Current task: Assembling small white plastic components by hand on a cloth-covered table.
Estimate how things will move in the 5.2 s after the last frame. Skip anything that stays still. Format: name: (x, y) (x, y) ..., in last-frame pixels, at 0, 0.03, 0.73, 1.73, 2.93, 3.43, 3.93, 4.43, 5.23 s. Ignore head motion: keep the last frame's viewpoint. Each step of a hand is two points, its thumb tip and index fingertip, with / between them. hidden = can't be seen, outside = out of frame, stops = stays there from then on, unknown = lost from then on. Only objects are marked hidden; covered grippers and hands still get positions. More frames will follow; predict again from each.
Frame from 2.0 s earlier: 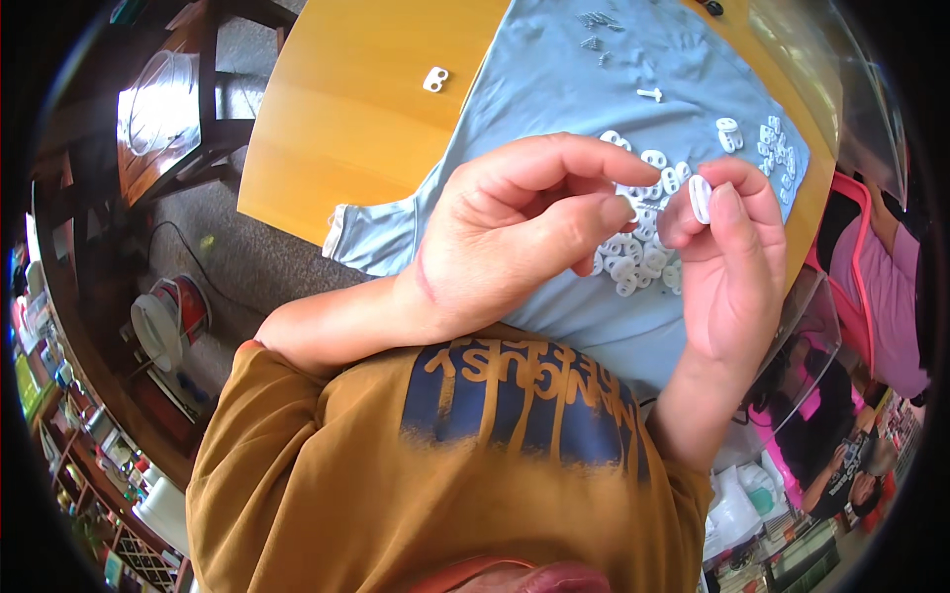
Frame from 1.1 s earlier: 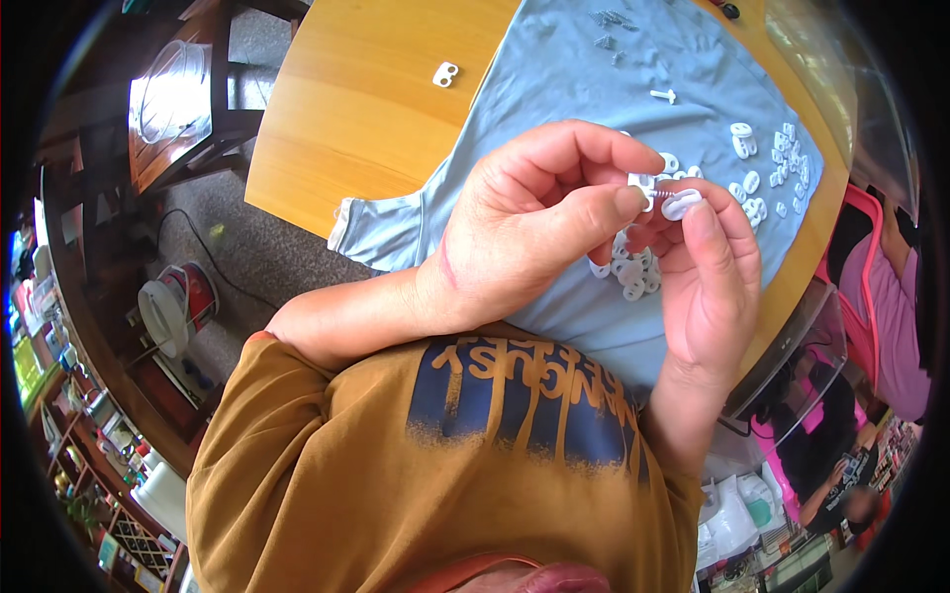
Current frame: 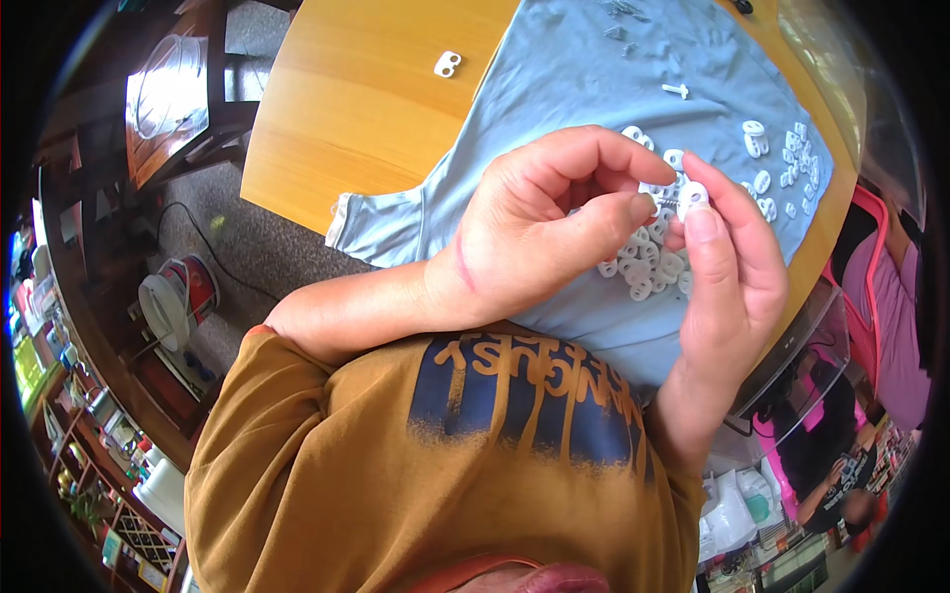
white oval cord lock housing: (692, 199) (691, 198) (691, 209) (688, 222) (654, 118) hidden hidden hidden hidden
white cord lock plunger: (650, 200) (650, 200) (670, 214) (671, 218) hidden hidden hidden hidden hidden
left hand: (640, 212)/(660, 176) (639, 213)/(659, 176) (651, 232)/(679, 179) (647, 240)/(682, 180) (626, 126)/(641, 90) (665, 63)/(674, 37) (743, 183)/(763, 180) (785, 205)/(787, 202) (750, 170)/(761, 154)
right hand: (696, 210)/(694, 161) (693, 209)/(694, 161) (701, 227)/(713, 195) (677, 244)/(687, 193) (660, 245)/(699, 181) (569, 299)/(574, 283) (536, 332)/(547, 312) (543, 345)/(550, 327) (576, 288)/(580, 272)

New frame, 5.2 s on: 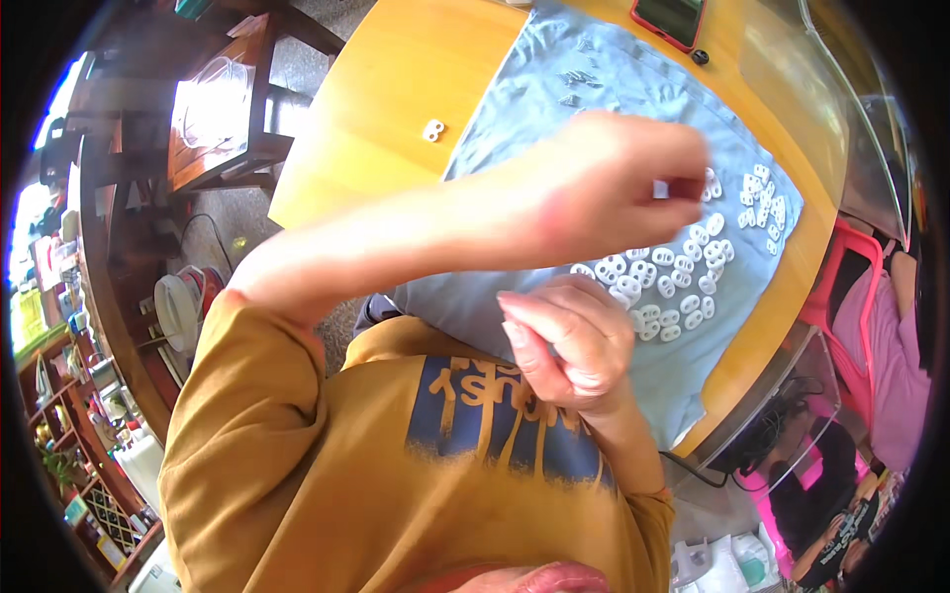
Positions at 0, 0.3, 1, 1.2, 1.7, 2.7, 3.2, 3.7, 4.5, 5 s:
white cord lock plunger: hidden (538, 266) hidden hidden hidden hidden hidden hidden (540, 288) (547, 277)
small metal spring: hidden hidden hidden hidden hidden (562, 170) (548, 178) hidden hidden (590, 276)
left hand: (676, 206)/(685, 190) (519, 282)/(522, 254) (520, 289)/(536, 280) (519, 256)/(525, 246) (501, 192)/(510, 188) (527, 203)/(534, 166) (524, 189)/(523, 179) (518, 183)/(522, 181) (520, 293)/(554, 268) (541, 299)/(581, 248)
right hand: (517, 315)/(513, 297) (558, 289)/(560, 264) (552, 289)/(560, 261) (599, 224)/(600, 199) (600, 120)/(594, 105) (572, 183)/(580, 176) (555, 197)/(561, 186) (597, 124)/(602, 121) (567, 281)/(551, 285) (608, 276)/(595, 264)

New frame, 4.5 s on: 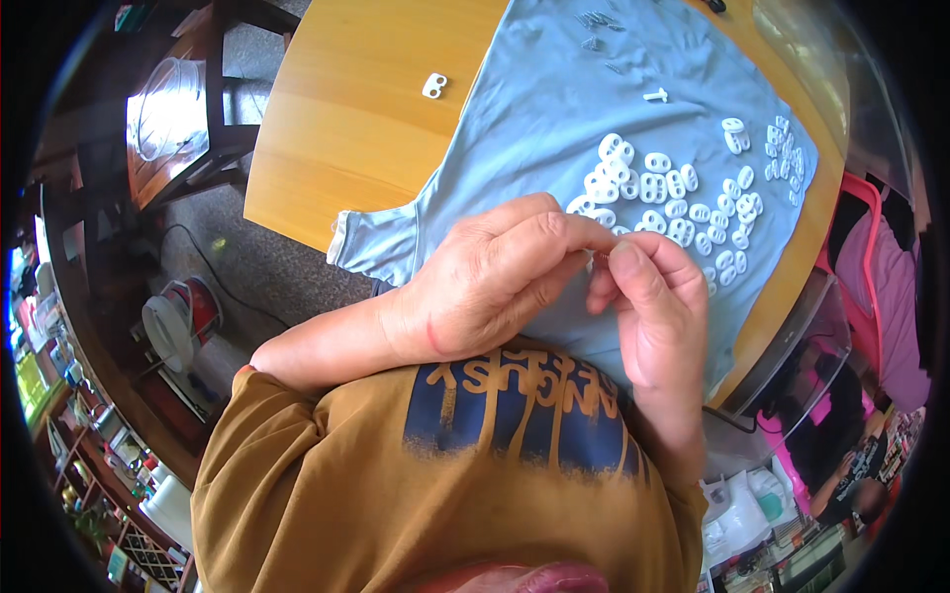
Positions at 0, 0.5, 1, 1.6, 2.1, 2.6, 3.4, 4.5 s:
white cord lock plunger: (591, 261) (600, 248) (615, 256) (617, 239) (615, 240) (613, 249) (619, 235) (611, 241)
small metal spring: hidden (648, 244) (632, 256) (633, 247) hidden hidden (637, 245) hidden
left hand: (565, 267)/(607, 237) (595, 274)/(635, 213) (594, 264)/(634, 223) (614, 263)/(609, 218) (606, 267)/(602, 227) (594, 268)/(606, 235) (612, 247)/(614, 220) (601, 258)/(606, 232)
right hand: (622, 252)/(598, 255) (670, 245)/(650, 231) (652, 256)/(639, 249) (652, 246)/(635, 240) (637, 245)/(632, 242) (635, 249)/(628, 253) (646, 253)/(633, 238) (630, 248)/(626, 245)

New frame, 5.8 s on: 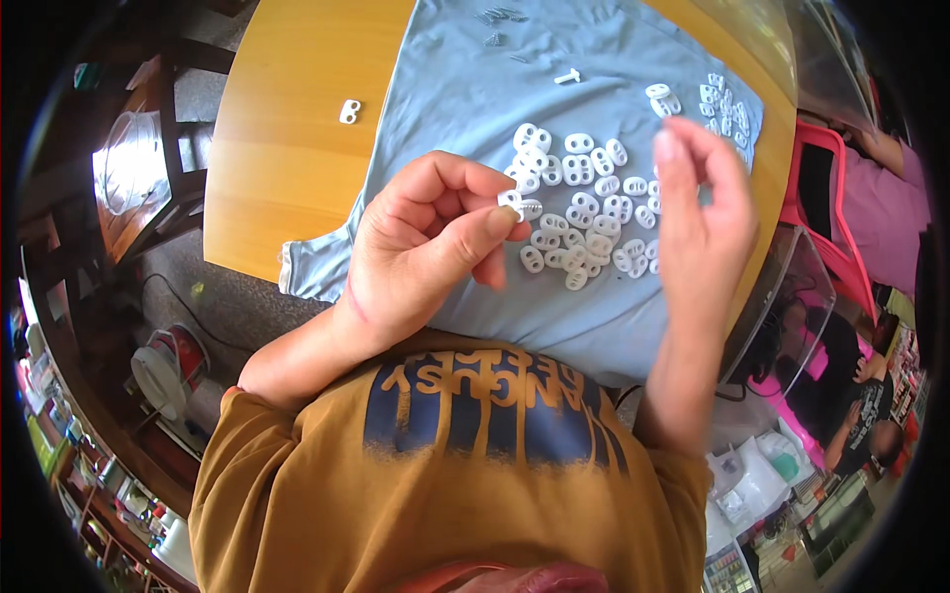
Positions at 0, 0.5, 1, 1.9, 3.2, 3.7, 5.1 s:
white cord lock plunger: (511, 205) (496, 198) (530, 196) (524, 178) (544, 217) (547, 219) (561, 228)
small metal spring: (528, 206) (516, 201) (553, 197) (545, 170) (565, 212) (566, 215) hidden
white oval cord lock housing: hidden (660, 107) (628, 165) (554, 227) (590, 207) (589, 206) (583, 220)
left hand: (500, 219)/(502, 191) (484, 209)/(486, 185) (515, 209)/(537, 167) (508, 187)/(529, 147) (539, 232)/(553, 198) (541, 236)/(555, 202) (545, 249)/(574, 194)
right hand: (667, 141)/(672, 132) (664, 104)/(665, 92) (653, 162)/(634, 141) (582, 230)/(551, 196) (599, 208)/(594, 169) (599, 205)/(589, 172) (569, 255)/(589, 187)

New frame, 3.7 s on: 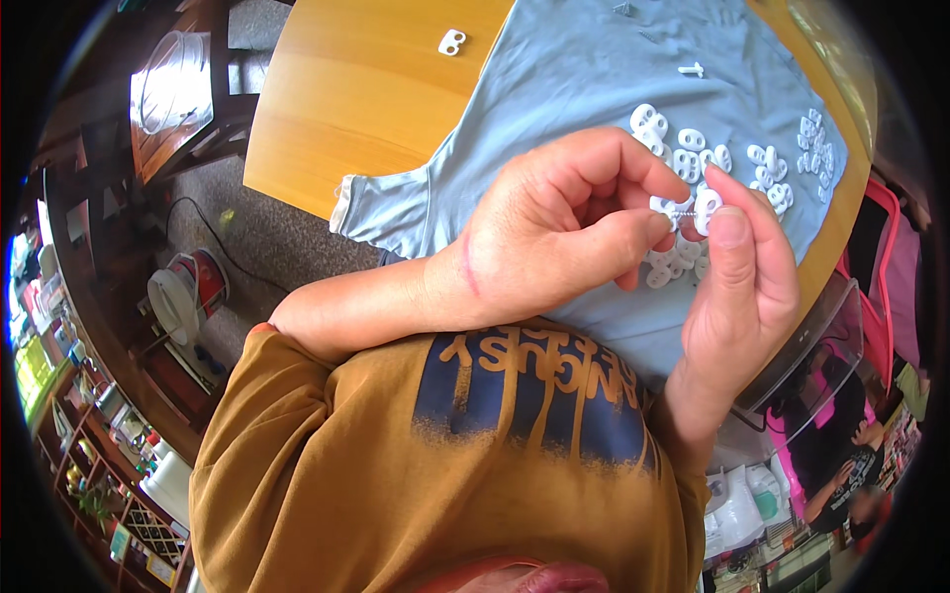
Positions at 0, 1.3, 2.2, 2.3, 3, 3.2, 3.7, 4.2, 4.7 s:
white cord lock plunger: (663, 212) (680, 226) (683, 236) (684, 236) hidden hidden hidden hidden hidden
white oval cord lock housing: (707, 211) (701, 223) (700, 236) (700, 236) (669, 216) (662, 164) hidden hidden hidden
left hand: (656, 228)/(673, 196) (663, 245)/(695, 194) (657, 262)/(692, 212) (658, 263)/(692, 212) (648, 224)/(669, 193) (636, 168)/(655, 145) outside (701, 147)/(717, 141) (697, 168)/(703, 148)
right hand: (717, 212)/(714, 175) (678, 256)/(713, 191) (708, 267)/(702, 195) (709, 270)/(699, 195) (666, 242)/(686, 180) (662, 254)/(730, 182) (591, 280)/(604, 251) (584, 278)/(594, 253) (591, 280)/(602, 246)

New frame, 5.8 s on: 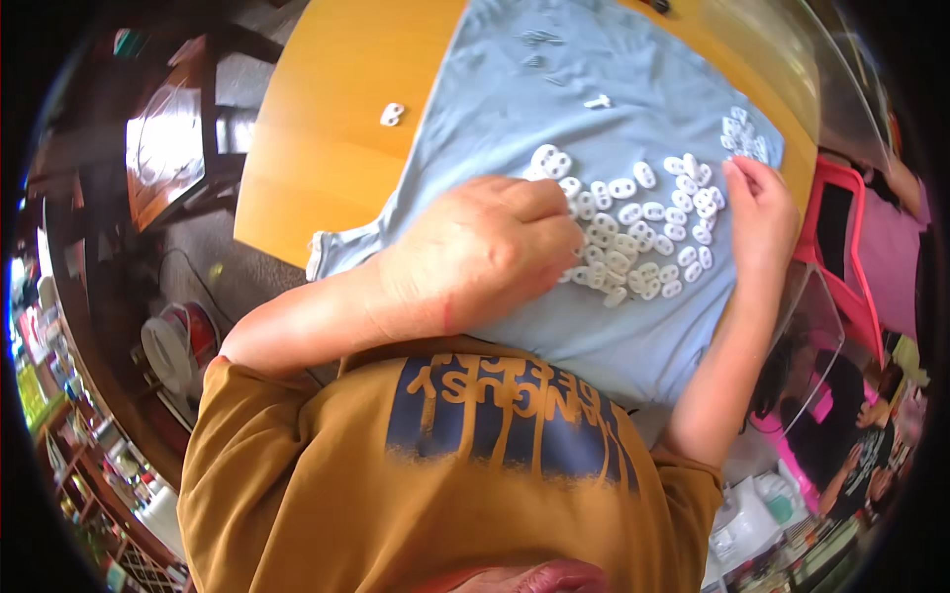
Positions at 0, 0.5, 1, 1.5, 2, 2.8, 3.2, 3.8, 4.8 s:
white cord lock plunger: hidden (693, 197) (672, 201) (670, 217) (616, 253) (597, 266) (591, 262) (591, 250) (586, 241)
left hand: (552, 260)/(566, 242) (506, 156)/(514, 143) (546, 89)/(540, 80) (578, 122)/(580, 112) (591, 235)/(596, 206) (574, 255)/(588, 227) (571, 248)/(579, 234) (566, 235)/(575, 216) (549, 253)/(558, 204)
right hand: (733, 166)/(737, 160) (710, 200)/(705, 187) (696, 197)/(675, 186) (689, 208)/(680, 185) (635, 238)/(640, 196) (608, 251)/(615, 209) (596, 251)/(614, 209) (604, 246)/(626, 205) (603, 247)/(618, 225)

